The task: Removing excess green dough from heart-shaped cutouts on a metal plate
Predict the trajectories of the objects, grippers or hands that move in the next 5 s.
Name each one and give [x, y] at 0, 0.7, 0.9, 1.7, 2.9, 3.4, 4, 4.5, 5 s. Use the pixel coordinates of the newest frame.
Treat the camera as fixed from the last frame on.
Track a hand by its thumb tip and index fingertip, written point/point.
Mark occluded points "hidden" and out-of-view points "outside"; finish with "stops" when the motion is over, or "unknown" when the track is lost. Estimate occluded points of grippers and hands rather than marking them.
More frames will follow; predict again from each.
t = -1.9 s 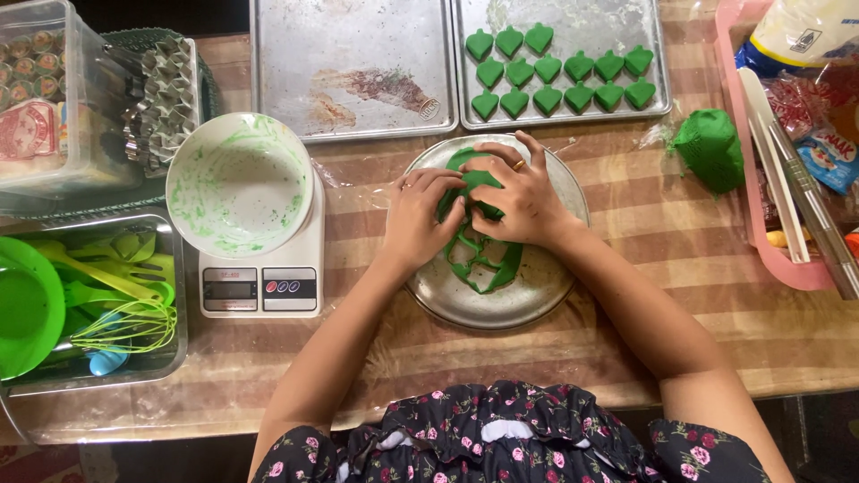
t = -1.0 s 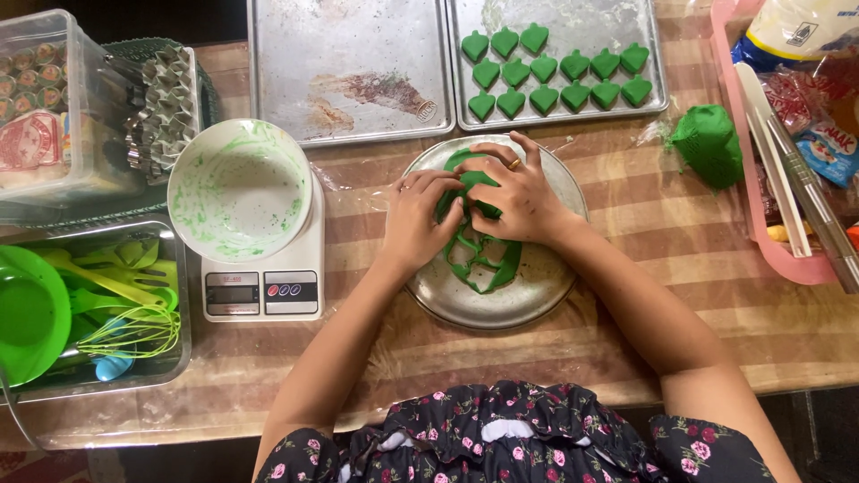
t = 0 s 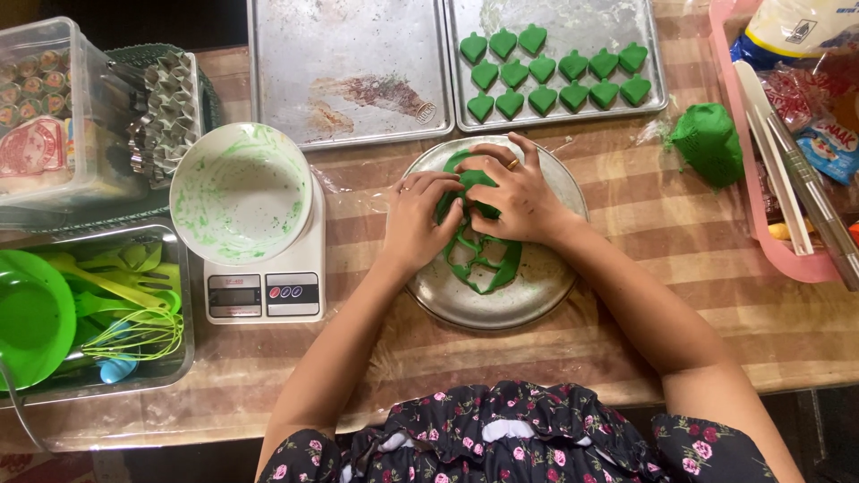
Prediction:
right hand: [470, 208]/[473, 200] [473, 207]/[480, 200] [471, 210]/[477, 200] [477, 205]/[484, 202] [473, 215]/[467, 188] [476, 210]/[469, 204] [477, 205]/[472, 200] [473, 218]/[465, 216] [463, 217]/[467, 179]

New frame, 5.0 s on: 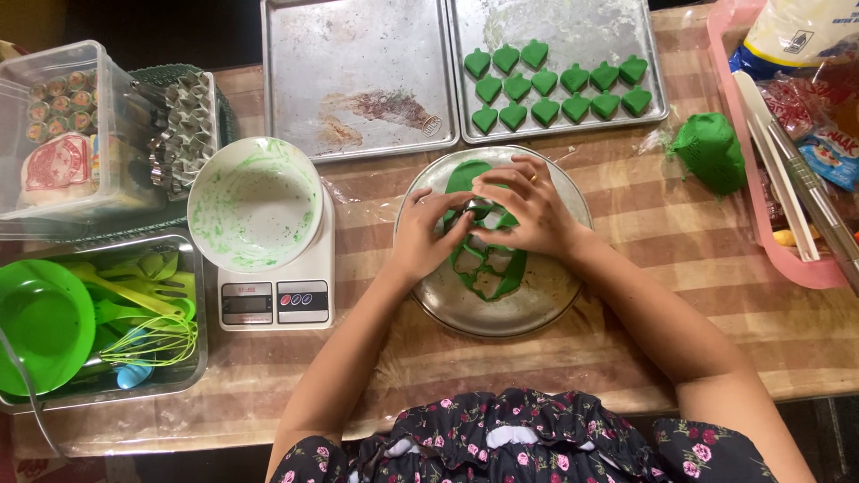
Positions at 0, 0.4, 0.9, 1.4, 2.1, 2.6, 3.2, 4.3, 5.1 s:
right hand: [470, 225]/[472, 189] [474, 215]/[470, 193] [469, 214]/[468, 203] stops

